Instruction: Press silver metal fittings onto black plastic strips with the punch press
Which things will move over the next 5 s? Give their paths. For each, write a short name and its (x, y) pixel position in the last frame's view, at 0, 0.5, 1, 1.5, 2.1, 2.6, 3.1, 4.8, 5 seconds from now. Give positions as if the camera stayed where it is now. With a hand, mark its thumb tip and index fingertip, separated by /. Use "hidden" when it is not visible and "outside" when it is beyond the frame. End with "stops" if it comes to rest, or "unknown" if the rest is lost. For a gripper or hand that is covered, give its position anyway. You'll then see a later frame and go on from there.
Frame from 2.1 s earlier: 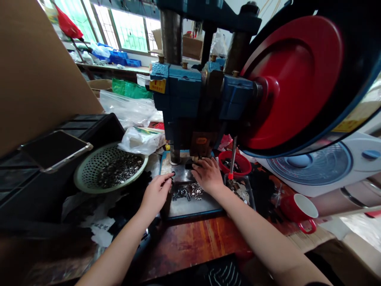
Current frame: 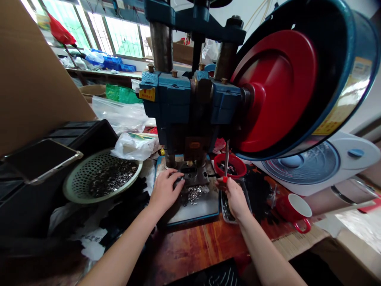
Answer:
left hand: (183, 180)/(183, 175) (190, 181)/(191, 171) (184, 185)/(185, 174) (188, 183)/(188, 171) (185, 182)/(188, 171) (167, 218)/(170, 209) (132, 231)/(130, 222) (128, 201)/(130, 198) (148, 200)/(148, 192)
right hand: (228, 179)/(219, 181) (228, 179)/(217, 181) (229, 179)/(218, 182) (198, 177)/(190, 170) (207, 175)/(202, 170) (224, 178)/(218, 181) (193, 169)/(195, 166) (191, 169)/(190, 168) (194, 168)/(192, 168)

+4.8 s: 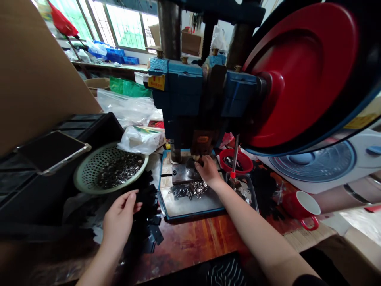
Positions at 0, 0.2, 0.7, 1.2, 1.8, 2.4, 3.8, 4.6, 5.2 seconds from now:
black plastic strip: hidden (162, 195) (187, 192) (191, 192) (190, 192) (193, 162) (194, 165) (194, 165) (191, 164)
left hand: (135, 194)/(137, 190) (155, 192)/(154, 185) (177, 194)/(178, 186) (185, 194)/(183, 187) (185, 193)/(183, 181) (190, 163)/(191, 161) (178, 191)/(177, 187) (175, 187)/(177, 185) (174, 180)/(174, 175)
right hand: (196, 163)/(195, 162) (199, 163)/(198, 162) (199, 185)/(189, 188) (201, 186)/(195, 193) (197, 197)/(194, 187) (198, 163)/(197, 161) (214, 200)/(209, 194) (208, 200)/(204, 200) (195, 168)/(193, 166)

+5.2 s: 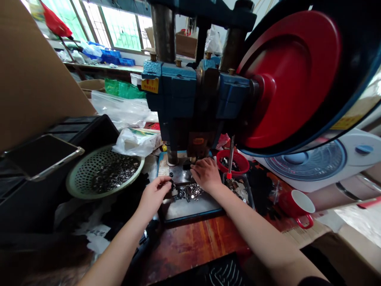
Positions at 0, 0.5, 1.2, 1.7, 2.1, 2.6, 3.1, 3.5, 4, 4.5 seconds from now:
left hand: (171, 183)/(171, 178) (187, 165)/(187, 164) (185, 166)/(188, 163) (170, 173)/(171, 169) (186, 182)/(186, 175) (187, 180)/(185, 171) (153, 195)/(152, 188) (123, 213)/(124, 210) (144, 195)/(142, 193) (139, 194)/(139, 184)
right hand: (192, 170)/(190, 168) (198, 168)/(194, 164) (191, 172)/(190, 167) (235, 175)/(222, 175) (231, 175)/(219, 177) (231, 175)/(220, 177) (229, 178)/(217, 178) (197, 165)/(197, 164) (217, 179)/(214, 177) (202, 194)/(201, 196)

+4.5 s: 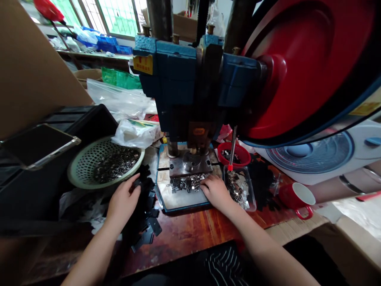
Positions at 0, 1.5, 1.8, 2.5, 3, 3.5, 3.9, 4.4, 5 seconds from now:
black plastic strip: (136, 184) (182, 180) (190, 165) (191, 155) (191, 158) (191, 158) (191, 158) (187, 158) (191, 156)
left hand: (139, 185)/(139, 175) (178, 184)/(176, 171) (186, 167)/(187, 164) (185, 157)/(186, 151) (170, 183)/(171, 183) (190, 187)/(190, 179) (185, 181)/(185, 180) (179, 173)/(179, 171) (186, 156)/(187, 155)
right hand: (202, 185)/(200, 187) (193, 185)/(186, 184) (195, 167)/(193, 164) (197, 157)/(196, 153) (208, 199)/(205, 194) (208, 203)/(204, 203) (204, 185)/(201, 185) (192, 161)/(189, 161) (196, 161)/(193, 155)

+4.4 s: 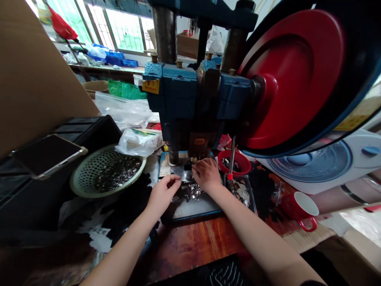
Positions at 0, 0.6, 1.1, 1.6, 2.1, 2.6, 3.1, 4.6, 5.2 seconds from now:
black plastic strip: hidden hidden hidden hidden hidden hidden hidden (139, 203) (175, 200)
left hand: (181, 181)/(180, 180) (187, 165)/(188, 164) (187, 165)/(189, 163) (175, 166)/(174, 162) (151, 191)/(151, 186) (145, 227)/(143, 211) (144, 225)/(143, 212) (139, 200)/(138, 194) (172, 204)/(169, 193)
right hand: (193, 170)/(190, 169) (197, 169)/(194, 164) (194, 173)/(192, 168) (233, 171)/(220, 172) (231, 174)/(217, 176) (212, 160)/(211, 162) (194, 199)/(192, 200) (196, 182)/(193, 182) (184, 204)/(176, 201)

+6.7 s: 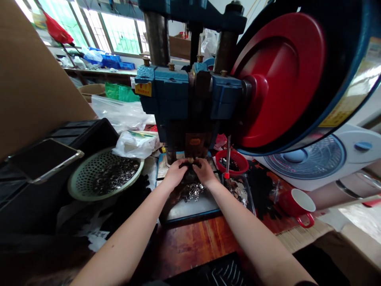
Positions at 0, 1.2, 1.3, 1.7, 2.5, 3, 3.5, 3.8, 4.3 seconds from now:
left hand: (187, 167)/(190, 160) (169, 190)/(171, 188) (168, 191)/(169, 188) (173, 195)/(171, 188) (178, 178)/(179, 175) (185, 165)/(188, 164) (185, 166)/(187, 163) (183, 164)/(185, 160) (153, 188)/(153, 183)
right hand: (194, 165)/(192, 162) (207, 200)/(205, 193) (207, 201)/(205, 193) (208, 215)/(203, 211) (189, 170)/(189, 169) (195, 171)/(192, 167) (192, 174)/(190, 168) (196, 171)/(193, 167) (227, 175)/(219, 177)

